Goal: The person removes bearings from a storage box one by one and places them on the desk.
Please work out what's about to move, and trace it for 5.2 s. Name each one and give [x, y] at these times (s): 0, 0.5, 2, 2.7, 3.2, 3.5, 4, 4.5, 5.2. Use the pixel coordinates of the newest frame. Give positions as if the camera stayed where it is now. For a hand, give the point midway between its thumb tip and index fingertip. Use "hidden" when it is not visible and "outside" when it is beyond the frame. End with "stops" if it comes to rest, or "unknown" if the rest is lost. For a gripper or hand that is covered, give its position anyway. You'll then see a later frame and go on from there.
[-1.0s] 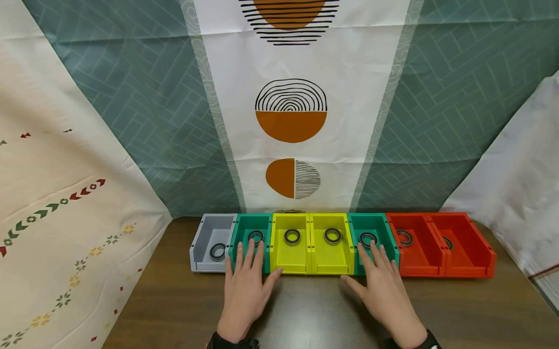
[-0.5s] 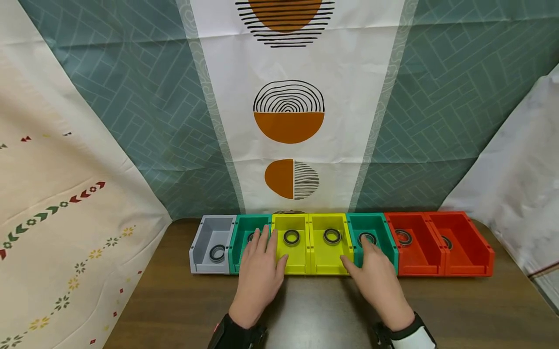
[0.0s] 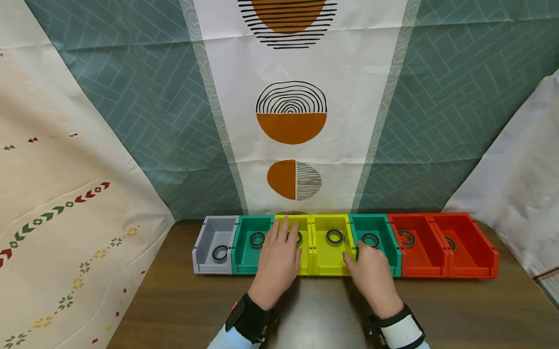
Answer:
black and silver ring bearing: [294, 238] hidden hidden hidden hidden [296, 241] [293, 243] [293, 263] [293, 283]
left hand: [296, 237] [302, 236] [302, 246] [295, 248] [302, 246] [299, 244] [300, 244] [300, 262] [299, 286]

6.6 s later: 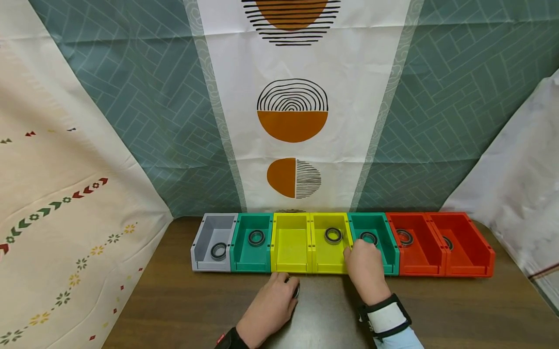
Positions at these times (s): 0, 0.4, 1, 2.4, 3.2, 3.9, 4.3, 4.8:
left hand: [295, 294] [291, 275] [267, 231] [261, 233] [262, 240] [261, 244] [260, 245] [256, 235]

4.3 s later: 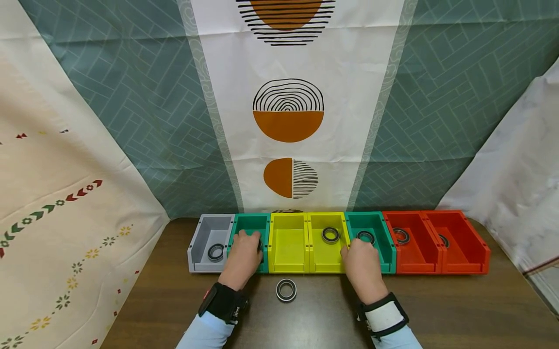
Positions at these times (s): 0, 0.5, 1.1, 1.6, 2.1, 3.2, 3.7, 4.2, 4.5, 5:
black and silver ring bearing: [253, 243] [249, 238] [252, 246] [255, 259] [261, 277] [263, 286] stops
left hand: [258, 246] [253, 235] [256, 242] [260, 256] [266, 277] [265, 291] [266, 290] [263, 282] [248, 257] [233, 240]

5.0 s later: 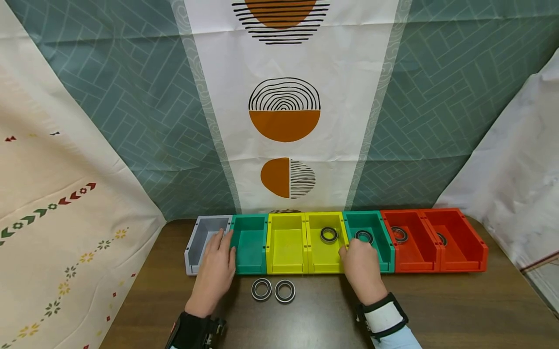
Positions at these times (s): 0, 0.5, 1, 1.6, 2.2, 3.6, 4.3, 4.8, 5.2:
black and silver ring bearing: [213, 252] [213, 252] [213, 252] [213, 252] [215, 250] [212, 244] [209, 248] [225, 262] [231, 271]
left hand: [230, 241] [230, 237] [221, 234] [215, 241] [216, 246] [213, 244] [212, 241] [229, 258] [235, 269]

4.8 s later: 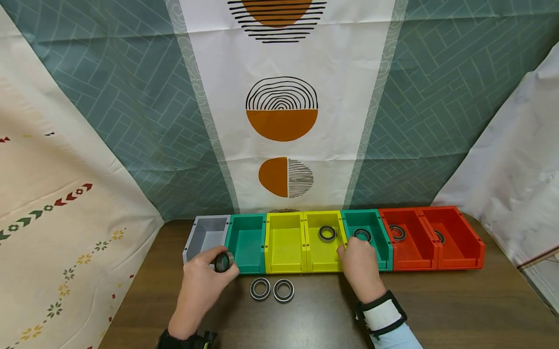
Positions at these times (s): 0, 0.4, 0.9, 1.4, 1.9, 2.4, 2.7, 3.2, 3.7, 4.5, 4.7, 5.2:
black and silver ring bearing: [223, 262] [229, 271] [236, 282] [236, 286] [237, 289] [236, 288] [236, 288] [236, 289] hidden hidden hidden hidden
left hand: [227, 258] [234, 269] [240, 283] [240, 289] [239, 294] [237, 293] [238, 285] [245, 252] [262, 242] stops
right hand: [343, 249] [343, 248] [343, 249] [342, 248] [342, 248] [343, 249] [343, 249] [343, 249] [343, 250] [343, 251] [339, 249] [315, 236]

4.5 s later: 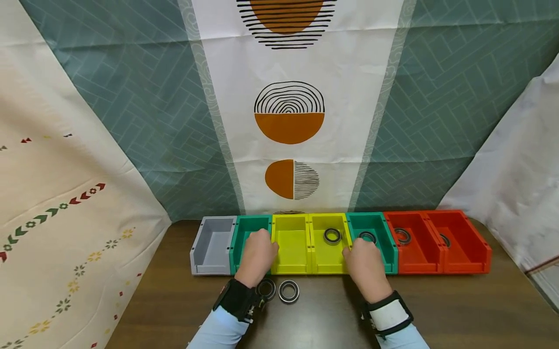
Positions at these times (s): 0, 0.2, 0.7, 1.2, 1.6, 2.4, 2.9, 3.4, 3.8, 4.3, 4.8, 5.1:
black and silver ring bearing: [332, 236] [332, 236] [332, 236] [332, 236] [331, 235] [329, 236] [326, 247] [324, 250] [325, 249] [327, 246] [326, 239] [323, 242]
right hand: [348, 253] [344, 251] [320, 238] [318, 241] [319, 242] [320, 240] [320, 253] [318, 255] [318, 254] [321, 254] [319, 243] [314, 242]

